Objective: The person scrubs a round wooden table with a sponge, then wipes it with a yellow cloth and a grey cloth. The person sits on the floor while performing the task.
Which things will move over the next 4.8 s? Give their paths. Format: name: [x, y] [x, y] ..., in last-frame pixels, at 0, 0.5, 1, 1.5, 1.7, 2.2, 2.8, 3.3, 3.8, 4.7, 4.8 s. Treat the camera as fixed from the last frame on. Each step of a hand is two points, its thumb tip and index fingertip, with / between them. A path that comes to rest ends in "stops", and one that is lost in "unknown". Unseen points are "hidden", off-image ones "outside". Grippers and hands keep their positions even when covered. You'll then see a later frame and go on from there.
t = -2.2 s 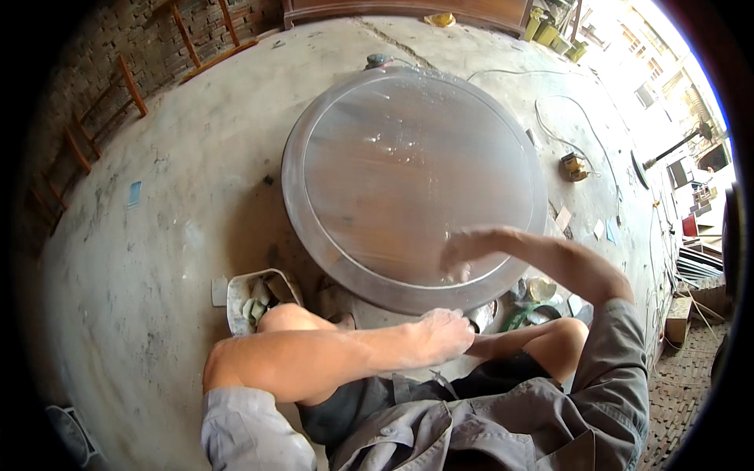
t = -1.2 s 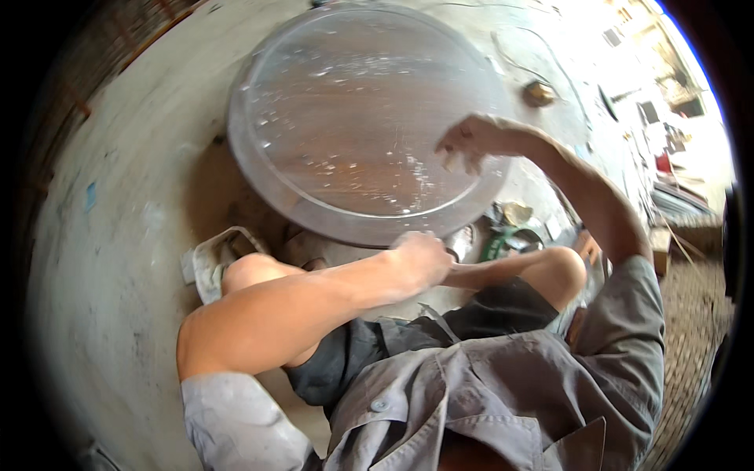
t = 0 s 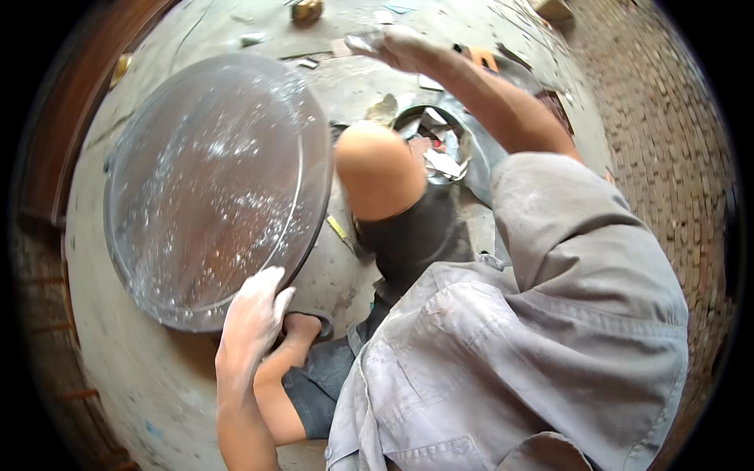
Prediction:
yellow crumpled sheet: hidden [565, 187] [565, 187] [565, 187] [565, 187] [563, 196] [519, 174] [490, 91] [269, 234] [250, 257] [247, 252]
left hand: [289, 293]/[279, 273] [273, 285]/[266, 273] [259, 292]/[261, 292] [221, 303]/[221, 307] [197, 314]/[197, 319] [180, 338]/[184, 349] [158, 351]/[161, 356] [171, 281]/[176, 273] [180, 299]/[208, 265] [197, 303]/[207, 278] [192, 299]/[204, 274]
right hand: [368, 32]/[354, 34] [436, 140]/[427, 139] [468, 175]/[466, 175] [519, 231]/[521, 227] [535, 210]/[533, 211] [539, 216]/[543, 211] [504, 191]/[504, 198] [466, 78]/[456, 79] [233, 330]/[224, 315] [254, 237]/[258, 226] [257, 231]/[263, 232]

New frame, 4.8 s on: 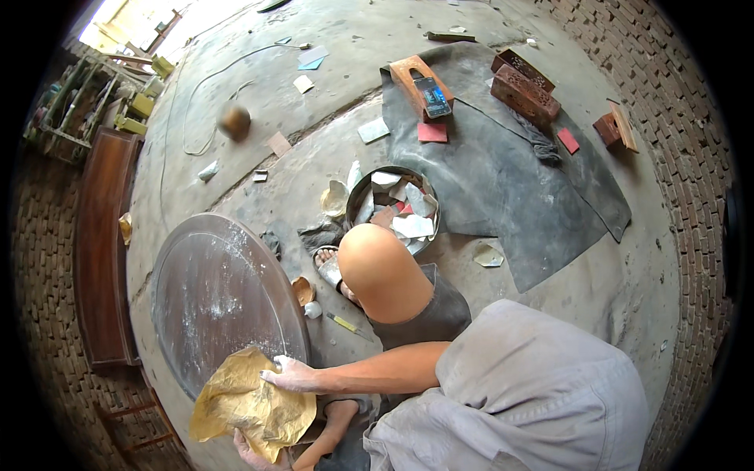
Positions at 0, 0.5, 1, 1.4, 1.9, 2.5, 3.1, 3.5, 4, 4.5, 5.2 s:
yellow crumpled sheet: [251, 404] [249, 390] [246, 368] [213, 341] [219, 334] [181, 340] [178, 267] [174, 264] [166, 267] [163, 275] [163, 343]
left hand: [236, 431]/[240, 412] [231, 423]/[239, 407] [261, 396]/[252, 386] [231, 351]/[231, 348] [236, 427]/[241, 435] [232, 427]/[243, 429] [234, 428]/[248, 431] [233, 426]/[247, 428] stops
right hand: [263, 375]/[276, 364] [271, 359]/[273, 354] [277, 316]/[277, 315] [221, 281]/[210, 258] [232, 317]/[218, 299] [206, 331]/[198, 316] [201, 278]/[194, 273] [184, 271]/[170, 261] [175, 289]/[167, 281] [162, 290]/[165, 282] [173, 353]/[161, 346]

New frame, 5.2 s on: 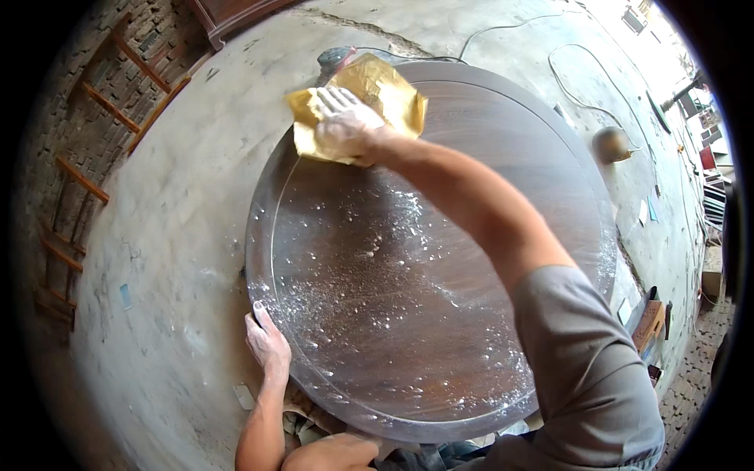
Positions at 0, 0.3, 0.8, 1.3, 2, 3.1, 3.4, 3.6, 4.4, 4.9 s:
yellow crumpled sheet: [357, 112] [530, 97] [484, 116] [542, 142] [524, 204] [486, 302] [587, 292] [498, 333] [523, 381] [493, 369]
left hand: [257, 306]/[260, 313] [265, 299]/[268, 307] [264, 297]/[267, 306] [264, 293]/[265, 299] [247, 304]/[243, 305] [249, 279]/[242, 287] [249, 278]/[244, 285] [252, 278]/[243, 286] [260, 268]/[255, 276] [271, 269]/[268, 275]
right hand: [321, 128]/[318, 95] [487, 71]/[493, 65] [434, 110]/[439, 81] [498, 131]/[508, 100] [504, 211]/[498, 183] [514, 294]/[525, 258] [571, 277]/[570, 261] [480, 338]/[495, 301] [449, 383]/[450, 351] [424, 368]/[422, 336]

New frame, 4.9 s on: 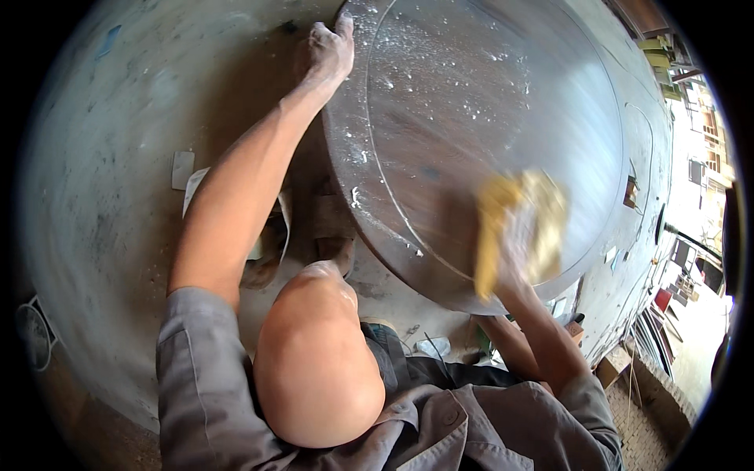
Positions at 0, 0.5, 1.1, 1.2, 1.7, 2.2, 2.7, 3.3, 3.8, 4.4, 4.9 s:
yellow crumpled sheet: [520, 231] [501, 168] [425, 36] [438, 44] [444, 28] [463, 26] [565, 158] [611, 201] [602, 230] [614, 206] [622, 136]
left hand: [353, 13]/[326, 28] [351, 13]/[330, 30] [350, 17]/[343, 32] [333, 20]/[329, 39] [323, 25]/[317, 47] [330, 23]/[320, 44] [315, 21]/[298, 28] [273, 29]/[257, 32] [269, 36]/[250, 41] [287, 35]/[267, 39] [298, 32]/[281, 41]
right hand: [448, 195]/[466, 159] [460, 149]/[470, 114] [400, 51]/[409, 10] [423, 54]/[425, 18] [433, 33]/[441, 4] [454, 35]/[461, 14] [556, 152]/[574, 132] [609, 191]/[614, 187] [605, 210]/[611, 204] [621, 165]/[622, 163] [616, 110]/[611, 103]

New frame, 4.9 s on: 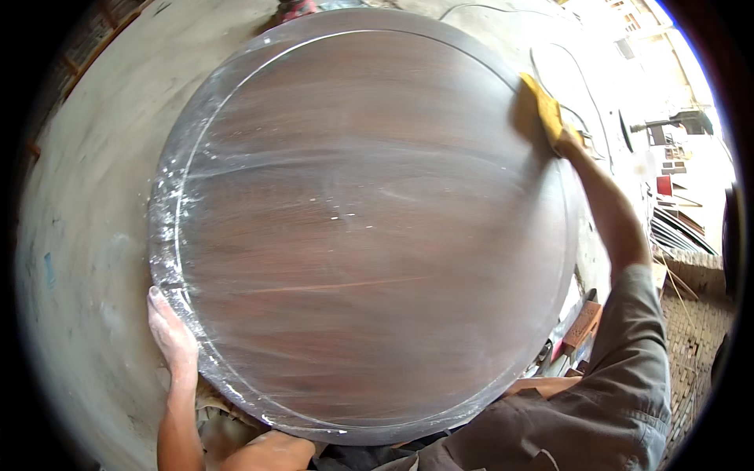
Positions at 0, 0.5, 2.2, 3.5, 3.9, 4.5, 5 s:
yellow crumpled sheet: [547, 112] [419, 20] [182, 148] [207, 144] [177, 229] [198, 239] [201, 228]
left hand: [154, 293]/[154, 287] [157, 296]/[167, 294] [171, 284]/[178, 283] [173, 290]/[178, 293] [148, 308]/[154, 308] [174, 234]/[172, 228] [173, 224]/[172, 217]
right hand: [526, 86]/[517, 79] [383, 30]/[378, 25] [155, 227]/[142, 200] [199, 168]/[201, 162] [179, 263]/[175, 246] [336, 288]/[334, 247] [331, 288]/[325, 239]

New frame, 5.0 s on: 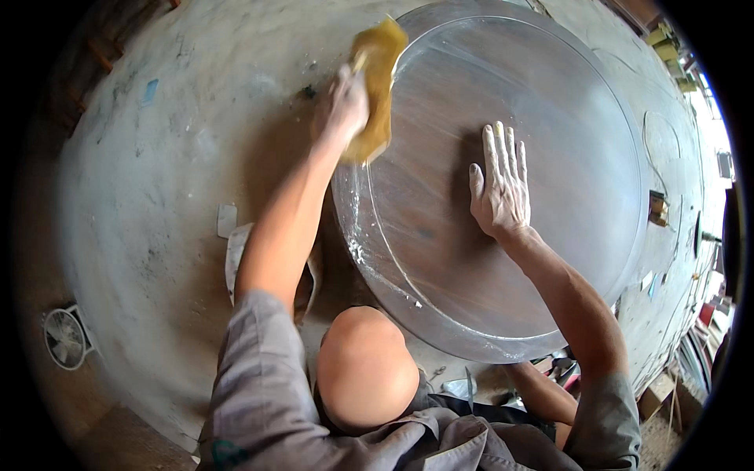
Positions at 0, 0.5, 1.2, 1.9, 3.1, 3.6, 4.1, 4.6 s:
yellow crumpled sheet: [372, 92] [366, 171] [367, 75] [367, 230] [360, 173] [357, 189] [368, 211] [358, 223]
left hand: [356, 74]/[347, 74] [359, 166]/[323, 145] [361, 61]/[346, 54] [375, 240]/[330, 214] [361, 176]/[335, 156] [366, 198]/[339, 172] [358, 238]/[357, 217] [359, 258]/[377, 246]
right hand: [477, 169]/[492, 131] [483, 161]/[497, 125] [471, 165]/[483, 127] [475, 158]/[493, 123] [489, 98]/[516, 77] [491, 96]/[519, 75] [481, 98]/[511, 77] [484, 93]/[515, 74]

